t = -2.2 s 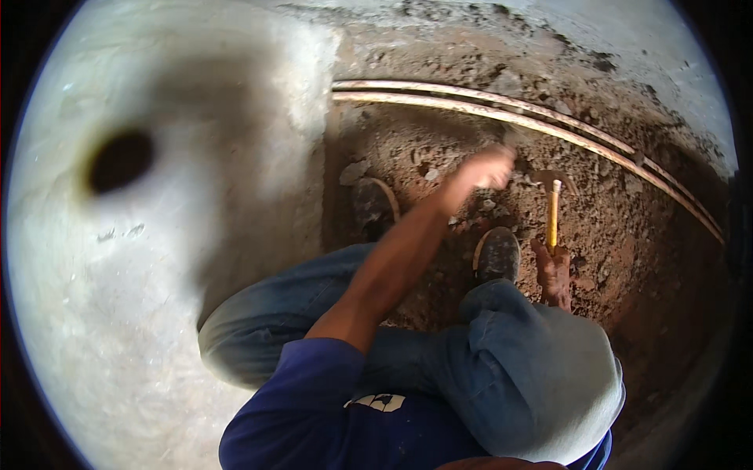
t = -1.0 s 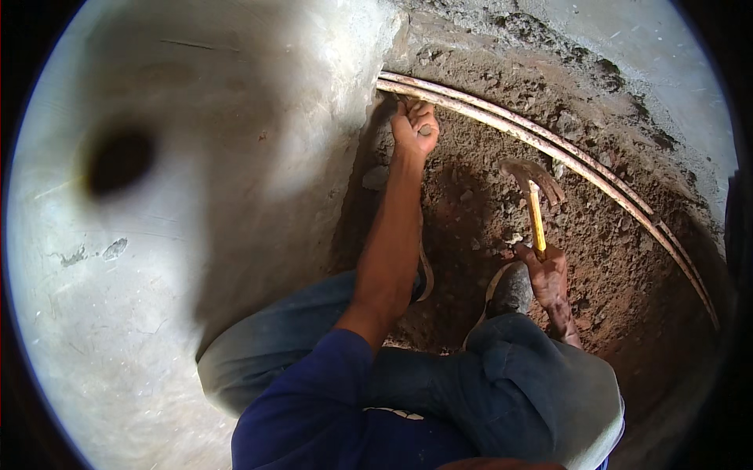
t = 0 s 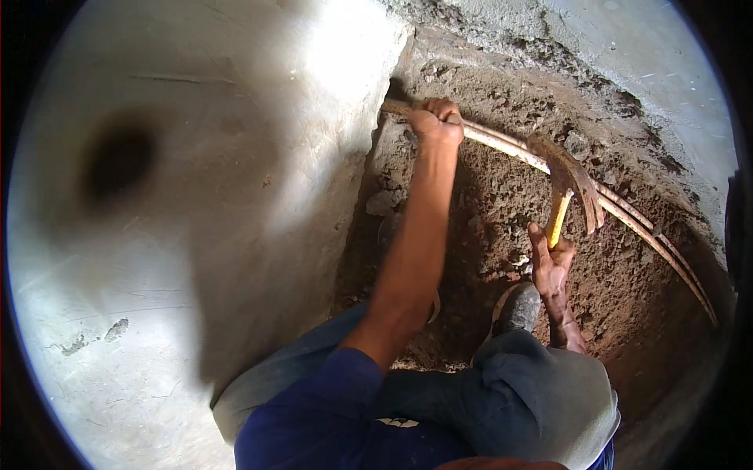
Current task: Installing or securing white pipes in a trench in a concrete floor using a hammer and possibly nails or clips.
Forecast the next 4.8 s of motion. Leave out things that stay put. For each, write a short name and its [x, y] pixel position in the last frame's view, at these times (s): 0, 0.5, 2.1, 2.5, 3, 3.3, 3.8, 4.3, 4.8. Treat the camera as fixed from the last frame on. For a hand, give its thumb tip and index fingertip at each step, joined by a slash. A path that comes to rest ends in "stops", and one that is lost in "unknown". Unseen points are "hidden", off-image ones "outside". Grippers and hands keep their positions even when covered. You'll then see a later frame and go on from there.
claw hammer with yellow handle: [562, 206] [563, 196] [573, 195] [473, 125] [547, 218] [528, 207] [533, 205] [544, 210] [532, 193]
metal chisel: [414, 112] [415, 108] [423, 91] [402, 109] [418, 117] [399, 102] [416, 115] [410, 116] [403, 113]
left hand: [418, 101]/[424, 110] [425, 96]/[426, 102] [414, 82]/[416, 85] [399, 95]/[400, 101] [412, 108]/[409, 114] [400, 91]/[400, 88] [417, 100]/[426, 110] [411, 101]/[408, 110] [398, 99]/[394, 106]
right hand: [537, 231]/[533, 245] [529, 215]/[533, 240] [503, 181]/[498, 181] [486, 179]/[483, 182] [534, 253]/[525, 256] [523, 244]/[517, 253] [524, 244]/[520, 246] [532, 249]/[528, 249] [515, 222]/[518, 194]

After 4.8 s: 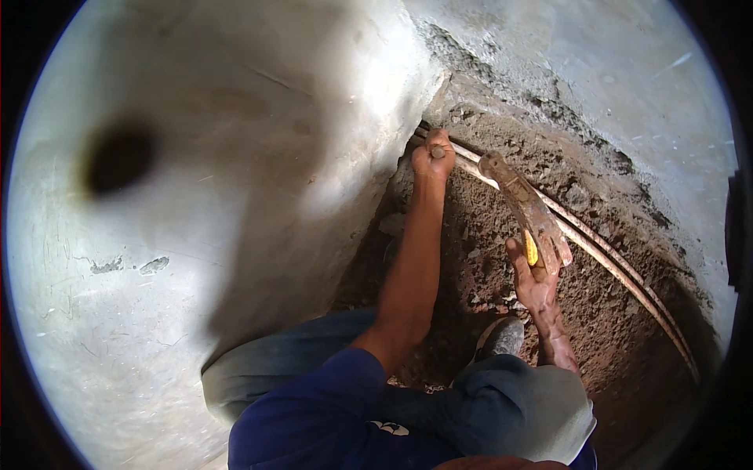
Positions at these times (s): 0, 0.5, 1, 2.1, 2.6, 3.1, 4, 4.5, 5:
claw hammer with yellow handle: [531, 233] [508, 191] [584, 231] [569, 251] [543, 263] [547, 252] [505, 257] [485, 209] [518, 227]
metal chisel: [431, 146] [433, 141] [440, 129] [447, 186] [469, 187] [446, 153] [433, 154] [427, 151] [437, 145]
left hand: [429, 133]/[425, 138] [429, 129]/[427, 133] [440, 118]/[436, 120] [439, 180]/[452, 189] [468, 177]/[473, 194] [455, 141]/[451, 153] [440, 140]/[431, 149] stops
right hand: [512, 256]/[519, 232] [503, 215]/[497, 218] [534, 219]/[525, 230] [547, 276]/[540, 276] [531, 292]/[527, 293] [535, 283]/[532, 281] [511, 271]/[514, 273] [500, 228]/[499, 233] [509, 262]/[508, 273]

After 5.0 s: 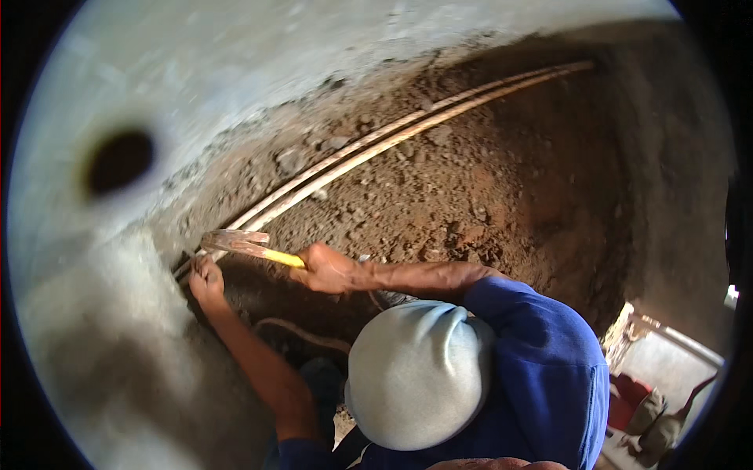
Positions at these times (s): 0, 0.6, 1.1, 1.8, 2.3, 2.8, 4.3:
claw hammer with yellow handle: [266, 253] [531, 208] [575, 282] [559, 284] [545, 281] [538, 292] [401, 245]
metal chisel: [198, 264] [285, 188] [380, 167] [380, 158] [379, 156] [372, 156] [233, 274]
left hand: [194, 262]/[195, 271] [278, 186]/[295, 197] [375, 166]/[380, 180] [380, 161]/[382, 174] [382, 157]/[385, 171] [374, 160]/[377, 173] [222, 270]/[228, 265]
right hand: [291, 278]/[306, 278] [525, 224]/[517, 234] [565, 282]/[558, 295] [549, 298]/[534, 306] [544, 297]/[531, 306] [524, 296]/[514, 306] [418, 276]/[419, 279]

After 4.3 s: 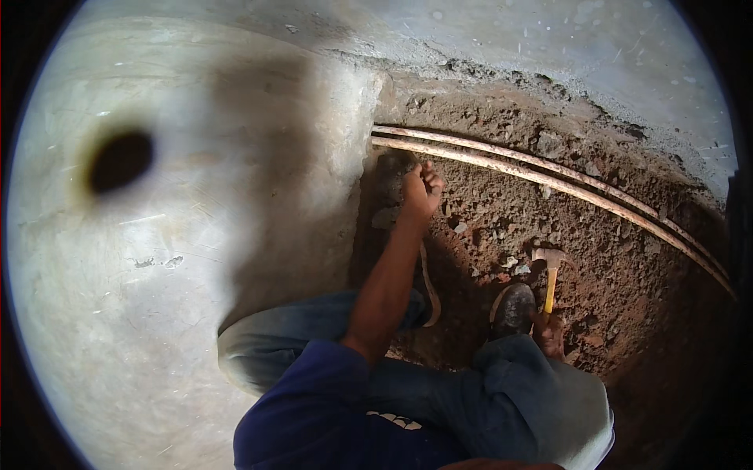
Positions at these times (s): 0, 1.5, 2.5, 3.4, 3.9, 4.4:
claw hammer with yellow handle: [551, 286] [550, 285] [544, 281] [545, 278] [546, 275] [507, 204]
metal chisel: [419, 174] [479, 190] [426, 146] [391, 151] [384, 136] [394, 135]
left hand: [412, 162]/[422, 164] [474, 195]/[473, 212] [424, 141]/[425, 145] [390, 149]/[403, 152] [390, 123]/[389, 129] [395, 125]/[394, 129]
right hand: [536, 319]/[534, 321] [530, 313]/[533, 323] [530, 308]/[534, 320] [535, 301]/[536, 310] [533, 296]/[537, 306] [500, 238]/[503, 232]

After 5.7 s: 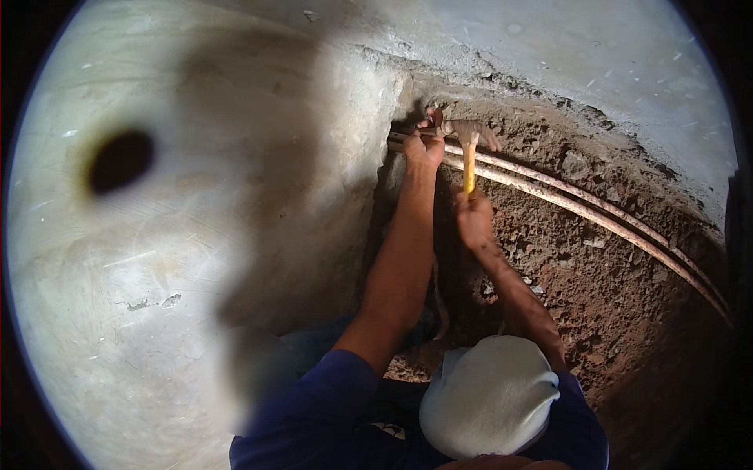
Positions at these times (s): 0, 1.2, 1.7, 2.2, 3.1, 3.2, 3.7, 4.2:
claw hammer with yellow handle: [469, 164] [497, 173] [519, 185] [459, 157] [546, 234] [548, 230] [545, 232] [569, 285]
metal chisel: [421, 132] [415, 128] [428, 124] [417, 132] [422, 141] [421, 144] [423, 175] [505, 230]
left hand: [423, 120]/[425, 120] [415, 125]/[424, 114] [422, 118]/[435, 107] [418, 119]/[427, 107] [407, 129]/[408, 136] [416, 132]/[418, 142] [421, 178]/[442, 188] [460, 169]/[447, 154]
right hand: [473, 190]/[468, 188] [478, 194]/[474, 203] [481, 186]/[477, 195] [459, 189]/[459, 190] [527, 258]/[529, 262] [532, 257]/[533, 261] [534, 259]/[538, 263] [559, 306]/[563, 314]

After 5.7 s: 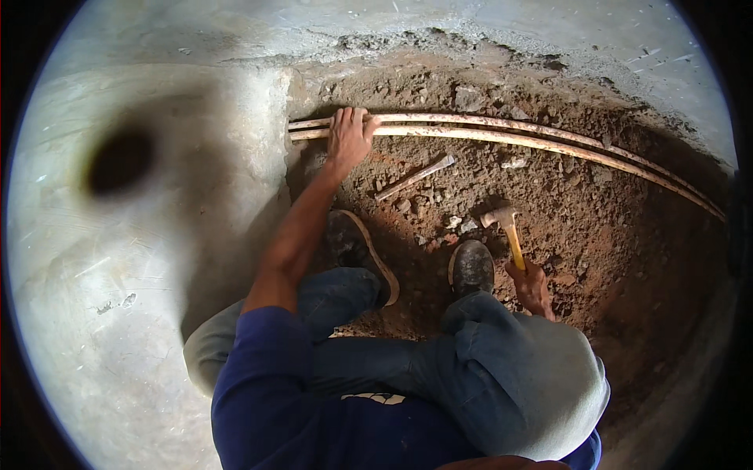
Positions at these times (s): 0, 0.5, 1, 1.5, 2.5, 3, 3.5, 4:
claw hammer with yellow handle: [514, 243] [528, 252] stops
metal chisel: [415, 177] [413, 180] [375, 198] [337, 147] [363, 217] [376, 250] hidden hidden
left hand: [380, 118]/[361, 117] [414, 182]/[409, 166] [369, 195]/[354, 200] [334, 157]/[319, 160] [341, 271]/[357, 258] [365, 248]/[383, 225] [253, 263]/[246, 201] [332, 219]/[322, 204]
right hand: [512, 267]/[517, 273] [582, 259]/[561, 252] [580, 331]/[593, 283] [525, 437]/[580, 335] [464, 448]/[507, 387] [494, 459]/[523, 409] [530, 395]/[568, 348] [504, 411]/[540, 369]

